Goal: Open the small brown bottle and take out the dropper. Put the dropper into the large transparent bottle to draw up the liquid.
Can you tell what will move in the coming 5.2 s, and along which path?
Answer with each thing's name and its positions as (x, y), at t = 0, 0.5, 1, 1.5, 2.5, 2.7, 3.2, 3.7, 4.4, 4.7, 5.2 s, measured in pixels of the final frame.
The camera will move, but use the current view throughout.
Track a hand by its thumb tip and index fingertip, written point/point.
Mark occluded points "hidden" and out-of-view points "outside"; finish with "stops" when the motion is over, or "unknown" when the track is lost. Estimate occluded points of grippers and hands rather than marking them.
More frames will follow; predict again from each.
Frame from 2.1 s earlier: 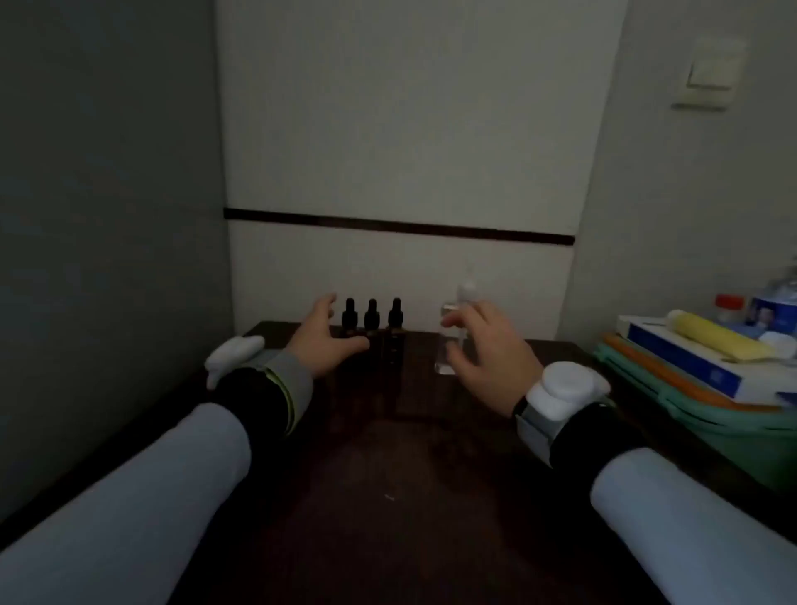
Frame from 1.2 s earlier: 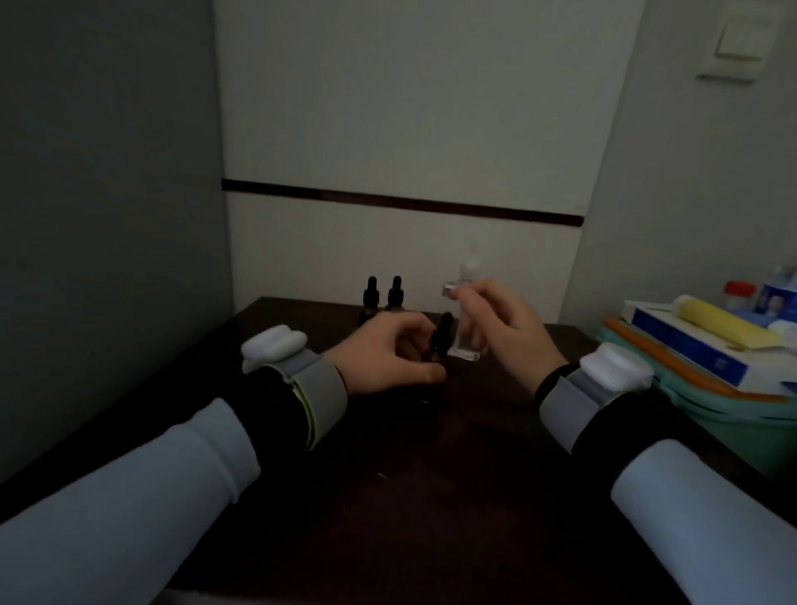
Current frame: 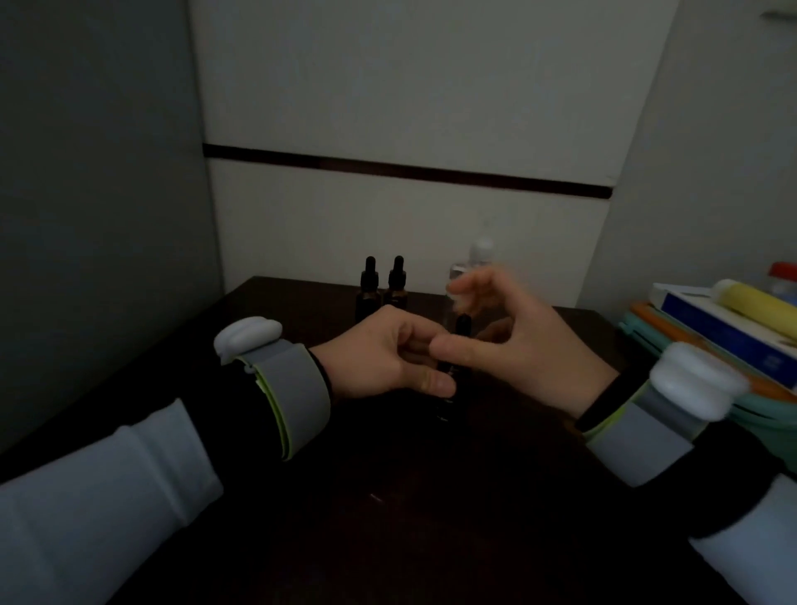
small brown bottle: (453, 390) (454, 393) (454, 392) (472, 383) (490, 388) stops
dropper with black cap: (462, 337) (462, 344) (462, 341) (553, 240) (535, 282) (541, 282) (538, 288) (517, 290) (529, 281) (506, 201) (474, 264)
large transparent bottle: (466, 303) (466, 303) (466, 303) (466, 303) (466, 303) (466, 303) (466, 303) (466, 303) (451, 318) stops
white pump head with tube: (481, 256) (481, 256) (481, 256) (481, 256) (472, 145) (419, 153) (343, 329) (371, 348) (371, 348) hidden hidden
left hand: (445, 386)/(458, 367) (449, 389)/(470, 359) (447, 392)/(468, 363) (465, 395)/(494, 352) (483, 131)/(471, 125) (426, 155)/(423, 133) (335, 339)/(325, 324) (430, 294)/(423, 258) (471, 309)/(447, 271) (468, 318)/(448, 269) (473, 324)/(454, 273)
right hand: (429, 340)/(444, 288) (457, 329)/(468, 277) (473, 307)/(470, 282) (555, 221)/(553, 209) (526, 262)/(522, 263) (532, 261)/(528, 258) (530, 266)/(528, 262) (510, 282)/(510, 266) (538, 238)/(525, 243) (524, 160)/(511, 164) (469, 231)/(474, 244)

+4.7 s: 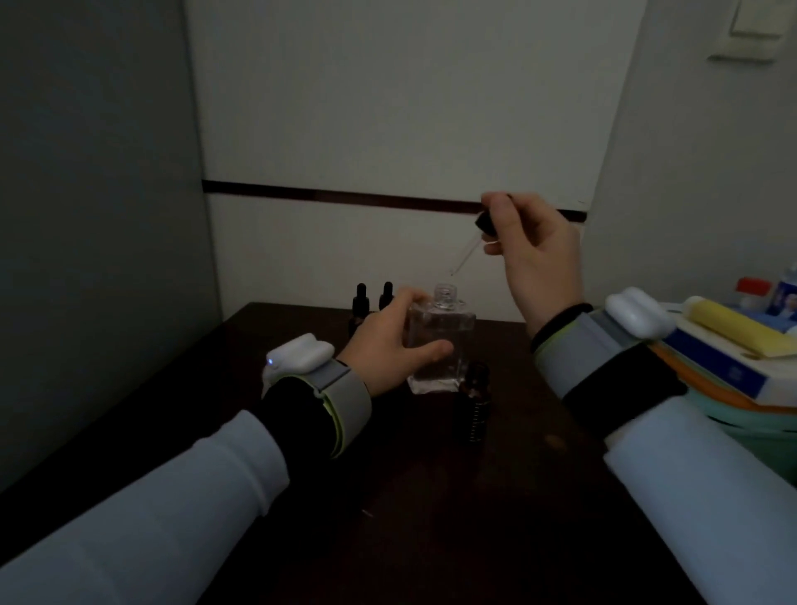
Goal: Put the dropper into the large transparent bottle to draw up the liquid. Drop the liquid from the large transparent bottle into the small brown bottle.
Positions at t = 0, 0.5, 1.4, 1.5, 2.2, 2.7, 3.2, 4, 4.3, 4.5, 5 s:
small brown bottle: (474, 407) (474, 407) (474, 407) (474, 407) (474, 407) (474, 407) (474, 407) (434, 386) stops
dropper with black cap: (482, 233) (455, 291) (451, 295) (453, 291) (502, 299) (492, 312) (485, 321) (449, 329) (492, 276) (488, 253) (475, 255)
right hand: (496, 197)/(485, 200) (450, 261)/(455, 273) (444, 262)/(446, 277) (447, 260)/(450, 272) (502, 255)/(495, 272) (485, 272)/(485, 288) (476, 285)/(476, 301) (445, 303)/(441, 307) (503, 242)/(496, 246) (499, 217)/(493, 228) (482, 219)/(478, 228)

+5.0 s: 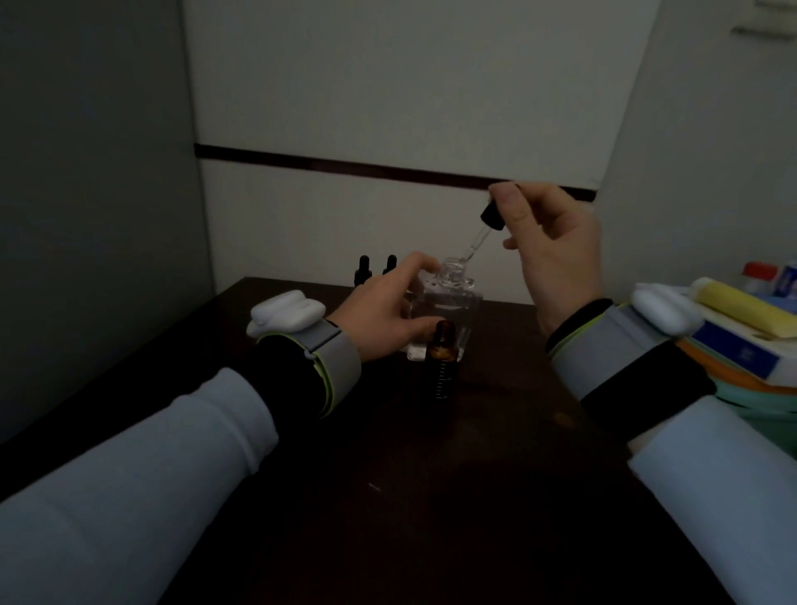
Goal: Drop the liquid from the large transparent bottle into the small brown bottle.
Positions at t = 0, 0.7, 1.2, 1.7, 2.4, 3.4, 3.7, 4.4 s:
dropper with black cap: (491, 222) (457, 263) (483, 226) (467, 258) (453, 279) (492, 222) (470, 251) (460, 262)
right hand: (499, 183)/(496, 192) (453, 233)/(454, 242) (488, 189)/(484, 197) (465, 220)/(459, 232) (447, 242)/(448, 254) (511, 182)/(503, 184) (471, 218)/(471, 228) (460, 228)/(458, 240)

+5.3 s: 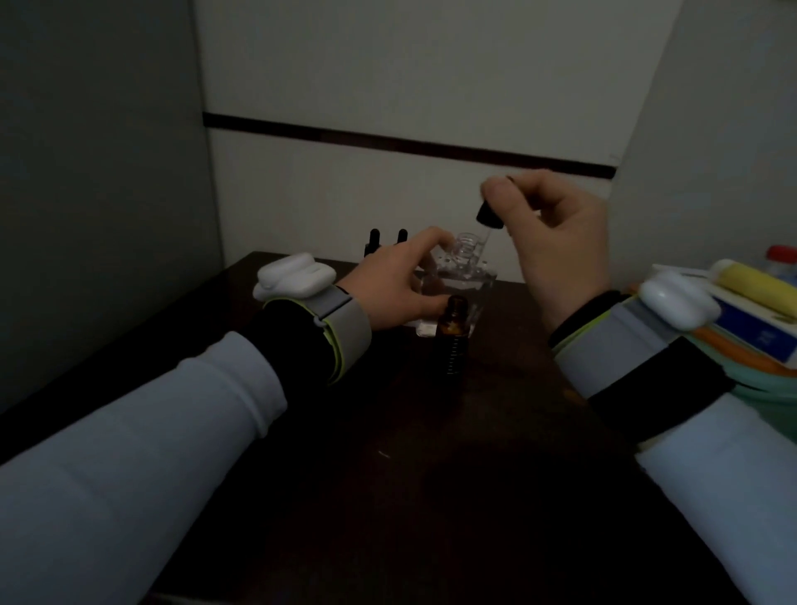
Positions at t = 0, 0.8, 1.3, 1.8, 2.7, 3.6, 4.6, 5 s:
dropper with black cap: (489, 221) (467, 249) (467, 249) (492, 211) (470, 241) (477, 239) (468, 246) (466, 252)
right hand: (489, 177)/(488, 193) (461, 208)/(463, 224) (459, 211)/(461, 224) (502, 173)/(500, 160) (471, 208)/(471, 210) (474, 198)/(478, 204) (466, 211)/(467, 215) (463, 216)/(464, 220)

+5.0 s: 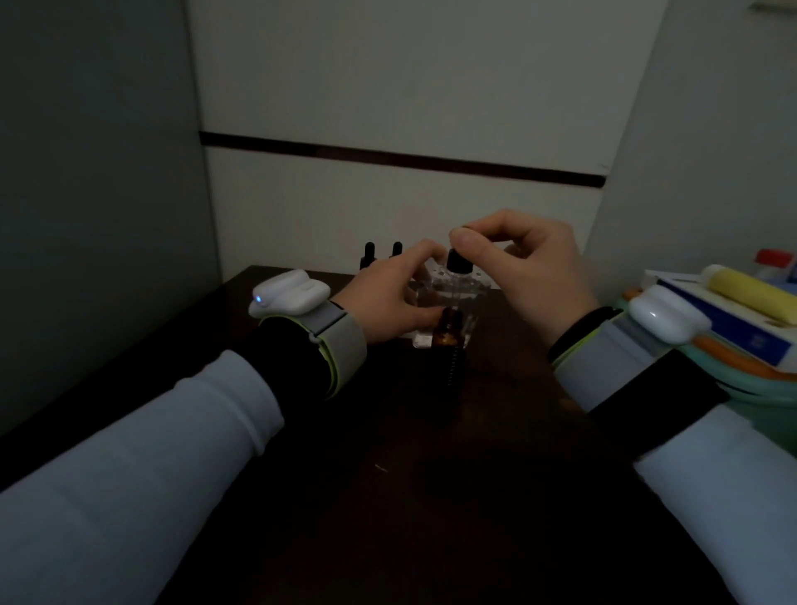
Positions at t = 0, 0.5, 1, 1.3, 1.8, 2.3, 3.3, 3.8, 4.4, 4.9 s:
dropper with black cap: (458, 264) (482, 224) (466, 251) (466, 252) (472, 234) (459, 260) (492, 215) (467, 250) (479, 227) (471, 244)
right hand: (455, 230)/(456, 233) (489, 190)/(490, 187) (465, 215)/(472, 222) (465, 218)/(468, 223) (472, 191)/(478, 195) (454, 224)/(462, 233) (505, 175)/(508, 181) (464, 212)/(475, 226) (483, 186)/(491, 199) (467, 204)/(482, 213)

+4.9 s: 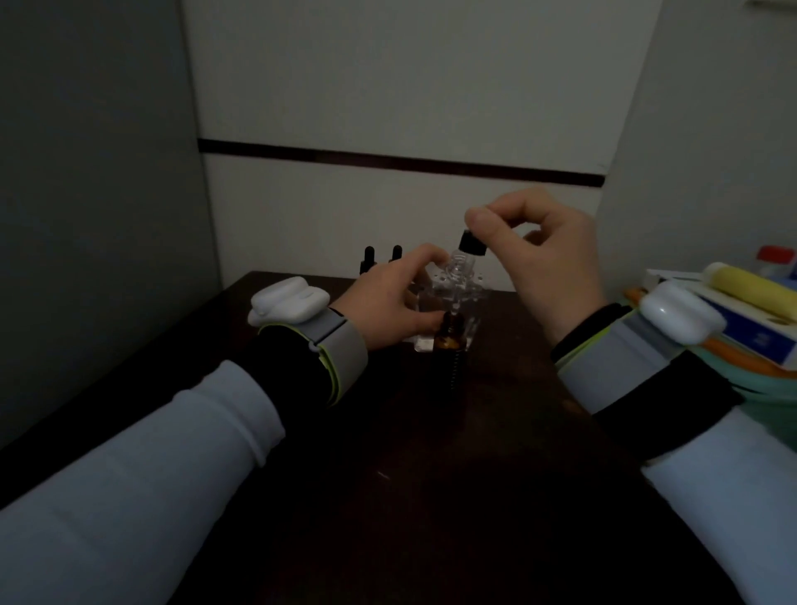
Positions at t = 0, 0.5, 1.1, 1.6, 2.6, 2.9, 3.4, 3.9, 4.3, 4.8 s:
dropper with black cap: (472, 247) (464, 261) (468, 254) (469, 251) (495, 216) (481, 235) (463, 263) (489, 221) (464, 256) (465, 256)
right hand: (466, 207)/(482, 216) (456, 221)/(470, 231) (462, 212)/(475, 222) (468, 214)/(475, 220) (507, 174)/(514, 181) (487, 191)/(493, 199) (460, 224)/(470, 237) (502, 181)/(506, 182) (464, 217)/(469, 222) (464, 218)/(471, 225)

